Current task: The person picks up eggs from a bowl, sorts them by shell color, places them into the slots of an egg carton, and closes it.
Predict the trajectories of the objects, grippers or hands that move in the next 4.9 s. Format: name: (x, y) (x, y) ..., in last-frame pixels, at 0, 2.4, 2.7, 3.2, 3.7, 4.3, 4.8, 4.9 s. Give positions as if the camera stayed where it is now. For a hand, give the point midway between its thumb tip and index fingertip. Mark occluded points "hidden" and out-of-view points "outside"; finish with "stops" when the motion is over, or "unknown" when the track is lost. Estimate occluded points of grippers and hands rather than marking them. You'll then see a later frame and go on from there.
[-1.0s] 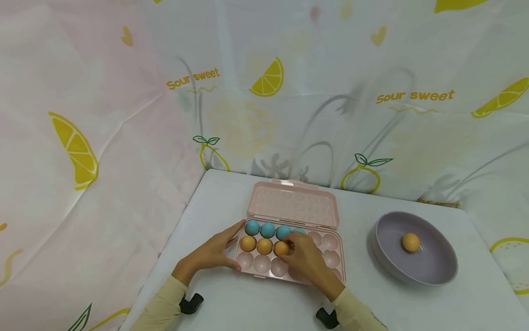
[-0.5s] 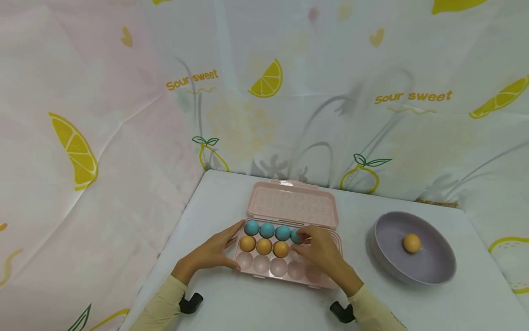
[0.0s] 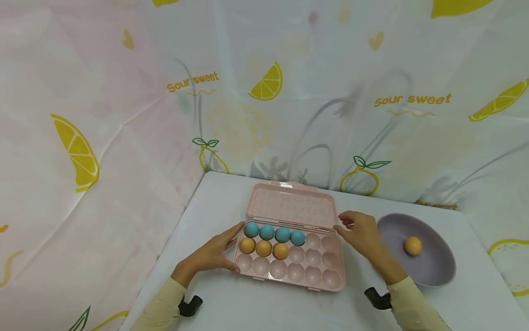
orange egg: (413, 246) (411, 243) (408, 237) (401, 230) (381, 224) (343, 231) (313, 243) (309, 245)
right hand: (333, 224) (414, 247) (405, 238) (398, 233) (377, 222) (338, 230) (308, 244) (303, 247)

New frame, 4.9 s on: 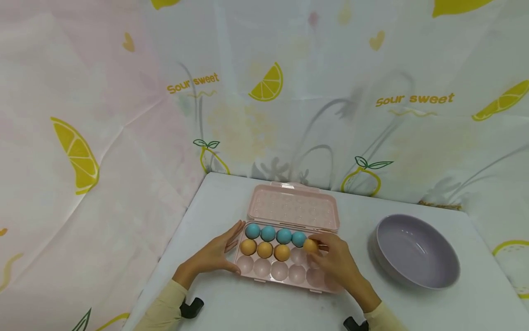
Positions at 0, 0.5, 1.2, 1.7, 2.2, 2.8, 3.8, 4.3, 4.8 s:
orange egg: (311, 246) (299, 253) stops
pink plastic egg carton with hinged lid: (293, 234) (293, 234) (293, 234) (293, 234) (293, 234) (292, 233) (294, 229) (296, 234) (294, 246)
left hand: (237, 248) (237, 248) (236, 248) (239, 248) (237, 209) (241, 194) (241, 184) (239, 187) (242, 208)
right hand: (305, 248) (294, 254) (293, 256) (302, 250) (331, 210) (332, 207) (340, 198) (350, 199) (342, 224)

